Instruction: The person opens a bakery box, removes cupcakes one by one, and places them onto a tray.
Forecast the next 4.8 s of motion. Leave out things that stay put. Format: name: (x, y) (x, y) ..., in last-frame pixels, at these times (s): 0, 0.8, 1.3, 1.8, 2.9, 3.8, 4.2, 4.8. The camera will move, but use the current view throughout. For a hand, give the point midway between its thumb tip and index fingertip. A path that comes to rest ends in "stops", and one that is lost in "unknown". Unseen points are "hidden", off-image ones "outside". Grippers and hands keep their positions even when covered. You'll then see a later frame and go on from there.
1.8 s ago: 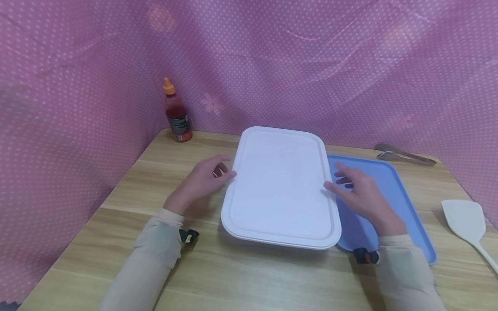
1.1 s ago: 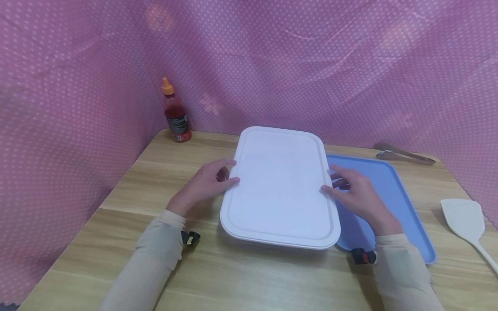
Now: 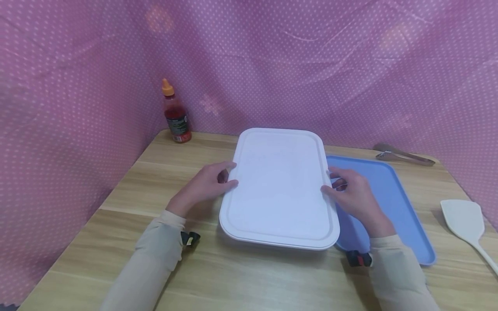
white plastic box lid: (280, 186) (280, 185) (279, 184) (277, 181) (248, 182) (207, 179) (186, 184) (172, 188)
left hand: (233, 174) (233, 173) (232, 172) (229, 168) (200, 167) (156, 168) (132, 174) (117, 181)
right hand: (322, 178) (322, 176) (322, 176) (321, 174) (295, 176) (255, 173) (234, 176) (216, 180)

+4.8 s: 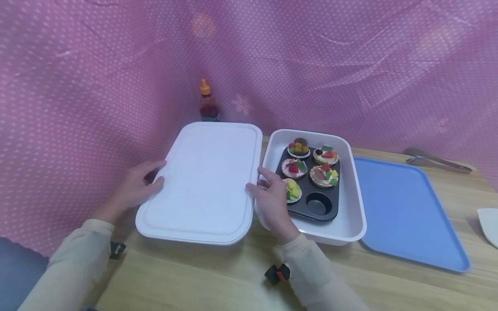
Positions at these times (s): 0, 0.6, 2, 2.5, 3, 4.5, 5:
white plastic box lid: (209, 179) (202, 181) (198, 190) (199, 193) (201, 193) (205, 192) (206, 190)
left hand: (162, 170) (158, 173) (158, 180) (160, 182) (163, 185) (171, 183) (176, 173)
right hand: (249, 174) (240, 181) (234, 191) (233, 194) (233, 195) (231, 194) (223, 197)

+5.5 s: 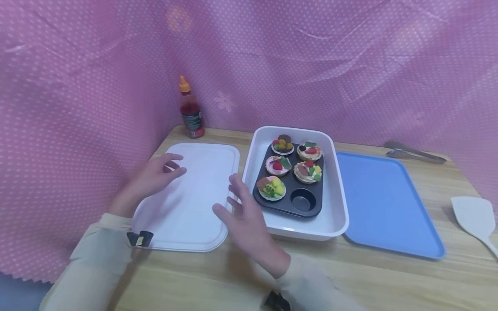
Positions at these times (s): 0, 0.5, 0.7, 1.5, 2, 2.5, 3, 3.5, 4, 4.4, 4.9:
left hand: (181, 164) (214, 157) (229, 155) (249, 157) (248, 162) stops
right hand: (218, 187) (261, 171) (275, 167) (310, 137) (297, 127) (286, 125) (283, 130) (280, 134) (273, 142) stops

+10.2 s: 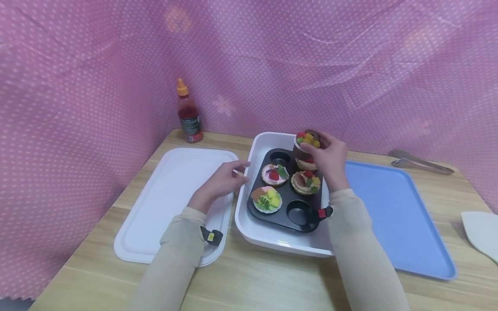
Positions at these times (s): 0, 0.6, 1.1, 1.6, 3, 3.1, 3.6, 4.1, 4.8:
fruit-topped cupcake in brown cup: (307, 144) (313, 146) (316, 146) (324, 144) (370, 153) (368, 154) (360, 159) (357, 162) (355, 164)
right hand: (302, 137) (312, 139) (316, 140) (324, 135) (370, 145) (367, 147) (358, 153) (354, 157) (355, 160)

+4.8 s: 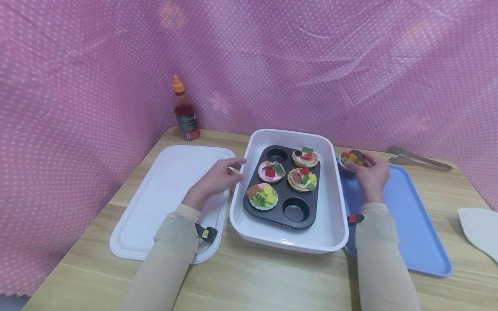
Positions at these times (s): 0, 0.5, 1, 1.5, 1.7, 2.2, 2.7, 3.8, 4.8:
right hand: (352, 158) (352, 158) (354, 156) (374, 144) (382, 140) (381, 129) (365, 124) (324, 133) (307, 141)

